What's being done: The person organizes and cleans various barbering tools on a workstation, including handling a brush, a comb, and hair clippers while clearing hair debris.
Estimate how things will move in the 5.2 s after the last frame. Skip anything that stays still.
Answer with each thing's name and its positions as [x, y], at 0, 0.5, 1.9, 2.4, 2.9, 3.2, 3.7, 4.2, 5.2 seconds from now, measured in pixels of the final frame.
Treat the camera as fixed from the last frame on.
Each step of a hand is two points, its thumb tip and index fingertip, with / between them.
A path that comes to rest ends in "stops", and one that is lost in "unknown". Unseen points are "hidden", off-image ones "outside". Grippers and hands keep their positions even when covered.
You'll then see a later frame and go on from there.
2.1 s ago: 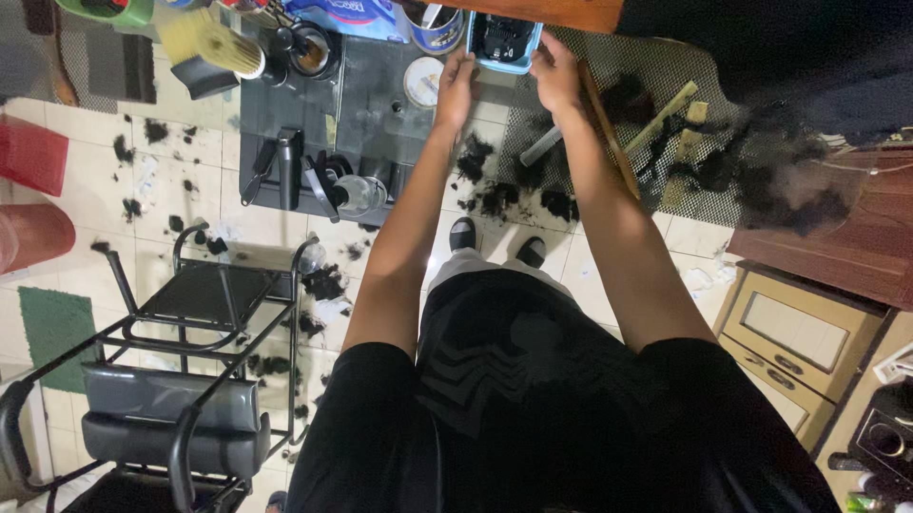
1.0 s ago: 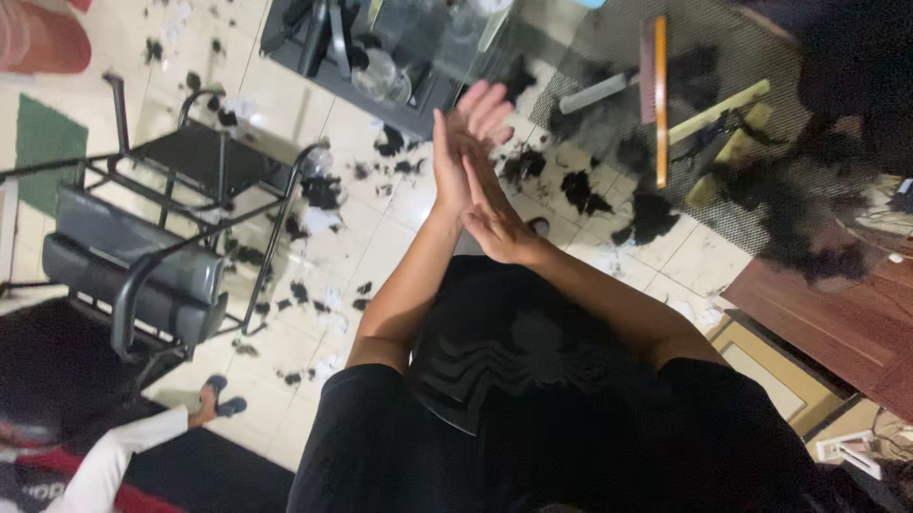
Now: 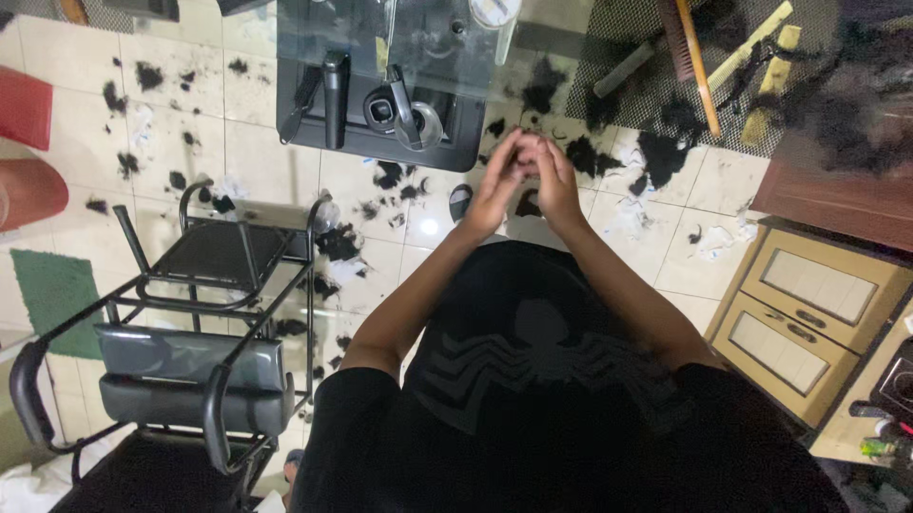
black shaving bowl with brush: hidden hidden hidden hidden outside outside outside [336, 39] [320, 54]
left hand: [513, 174]/[515, 135] [503, 137]/[511, 119] [362, 80]/[362, 57] [370, 95]/[369, 75] [363, 88]/[364, 70] [366, 77]/[367, 57] [353, 28]/[371, 6] [276, 71]/[282, 24] [279, 75]/[286, 32]
right hand: [544, 148]/[521, 142] [517, 171]/[506, 168] outside unknown

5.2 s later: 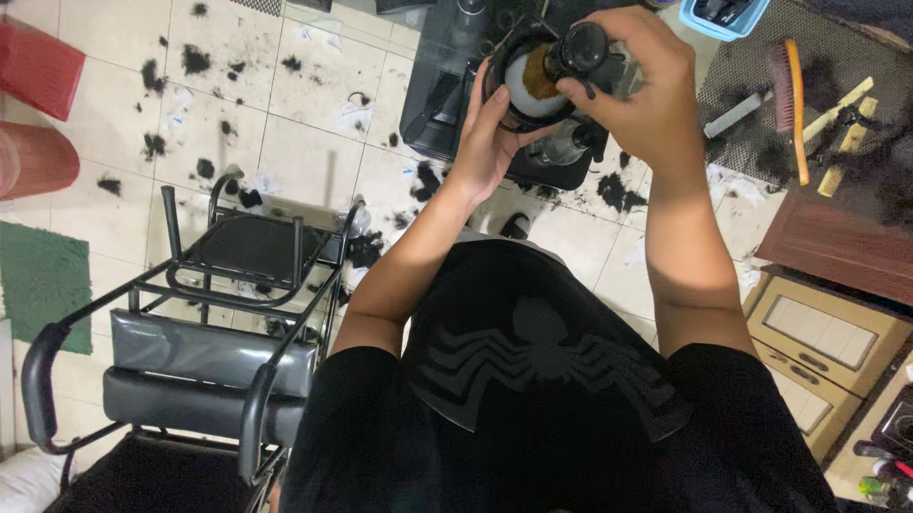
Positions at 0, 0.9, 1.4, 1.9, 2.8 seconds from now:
black shaving bowl with brush: [536, 77] [547, 63] [524, 51] [403, 56] [362, 35]
left hand: [500, 89]/[498, 50] [496, 68]/[545, 59] [476, 63]/[469, 18] [366, 54]/[387, 28] [352, 44]/[352, 27]
right hand: [563, 84]/[584, 37] [580, 43]/[602, 23] [513, 115]/[535, 24] [402, 95]/[408, 28] [363, 71]/outside

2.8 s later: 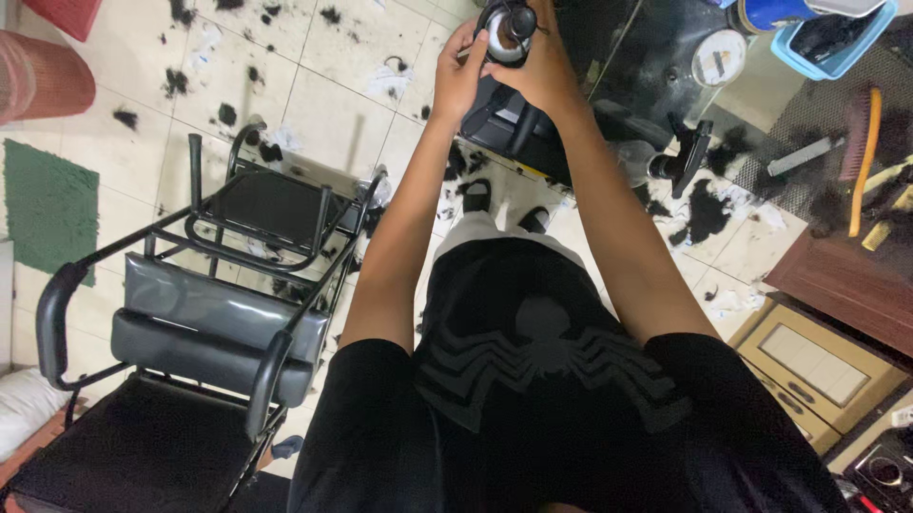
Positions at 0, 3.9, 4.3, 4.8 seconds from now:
black shaving bowl with brush: [504, 36] [544, 5] stops
blue tissue pack: hidden hidden outside [754, 185]
left hand: [482, 40]/[478, 18] [654, 18]/outside outside [541, 99]/[603, 64]

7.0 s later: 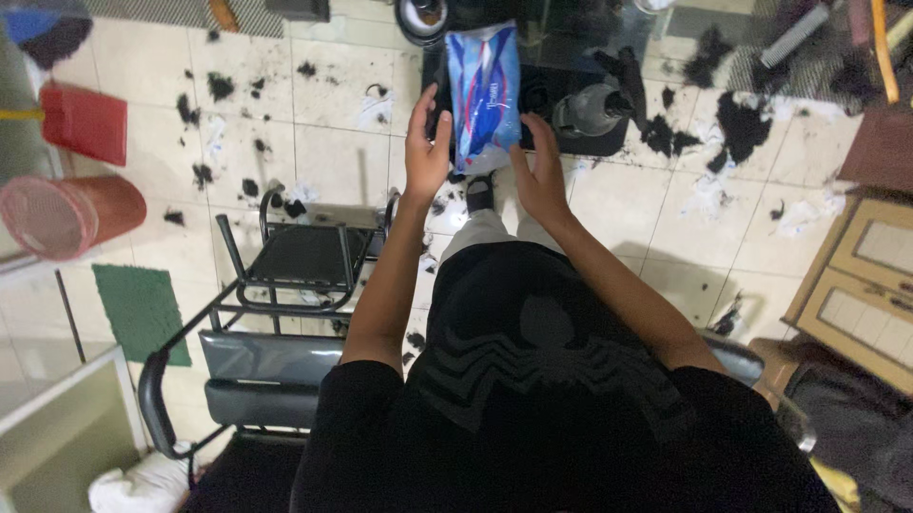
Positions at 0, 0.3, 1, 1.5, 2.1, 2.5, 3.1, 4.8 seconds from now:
blue tissue pack: [484, 97] [476, 94] [379, 65] stops
neck duster with yellow bristles and black handle: hidden hidden hidden outside outside outside [591, 51] hidden
left hand: [446, 113]/[434, 85] [437, 134]/[421, 104] [352, 4]/outside outside outside [424, 59]/[388, 23] [496, 127]/[476, 58] [352, 68]/[342, 51]
right hand: [513, 144]/[522, 115] [480, 136]/[484, 102] outside outside outside [472, 30]/outside [620, 80]/[638, 54] unknown

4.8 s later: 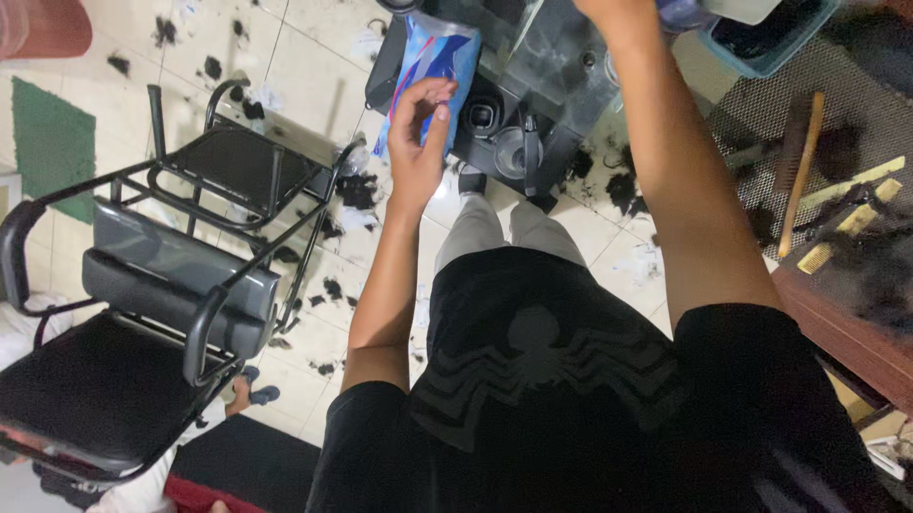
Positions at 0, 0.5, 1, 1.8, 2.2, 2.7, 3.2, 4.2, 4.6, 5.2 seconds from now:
neck duster with yellow bristles and black handle: hidden hidden [557, 73] [745, 173] [757, 152] [724, 124] [750, 137] [759, 126] [759, 129] [710, 171]
round white tin: [831, 192] [831, 192] [831, 192] [652, 60] [633, 94] [630, 78] [653, 82] [657, 70] [648, 67] [655, 169]
left hand: [446, 109]/[442, 85] [464, 105]/[462, 82] [468, 139]/[468, 116] [608, 53]/[600, 25] [593, 63]/[591, 54] [589, 70]/[588, 58] [595, 61]/[628, 59] [600, 86]/[613, 53] [595, 88]/[601, 58] [603, 125]/[646, 122]

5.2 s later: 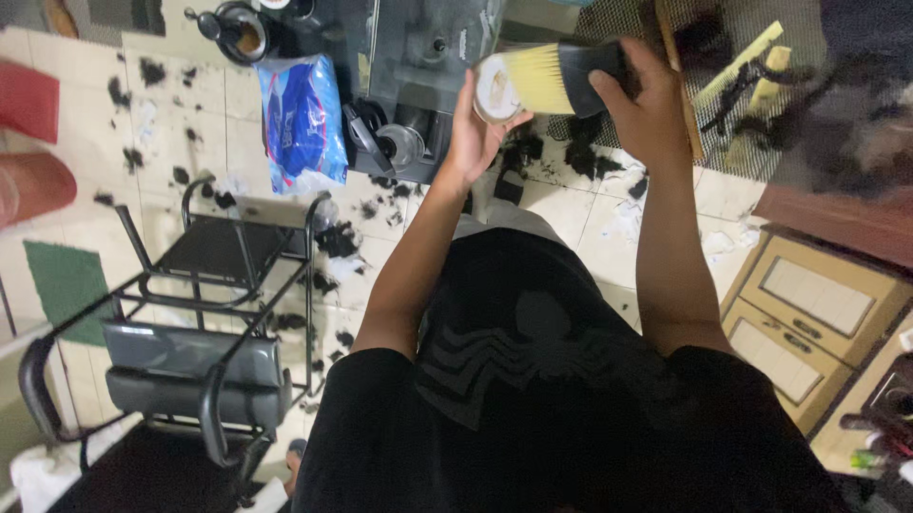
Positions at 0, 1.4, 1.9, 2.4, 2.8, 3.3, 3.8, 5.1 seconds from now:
neck duster with yellow bristles and black handle: [565, 78] [635, 97] [621, 92] [615, 103] [605, 124] [645, 75] [593, 120] [597, 97]
round white tin: [498, 88] [554, 108] [549, 92] [544, 89] [549, 85] [545, 82] [552, 60] [535, 86]
left hand: [469, 77]/[512, 62] [512, 80]/[572, 78] [509, 79]/[557, 59] [498, 76]/[556, 43] [507, 84]/[559, 40] [494, 67]/[561, 40] [509, 81]/[557, 37] [505, 55]/[563, 50]
right hand: [594, 77]/[600, 50] [635, 120]/[653, 93] [627, 122]/[649, 94] [621, 135]/[639, 105] [630, 134]/[643, 114] [638, 109]/[653, 87] [637, 115]/[663, 84] [631, 111]/[659, 74]

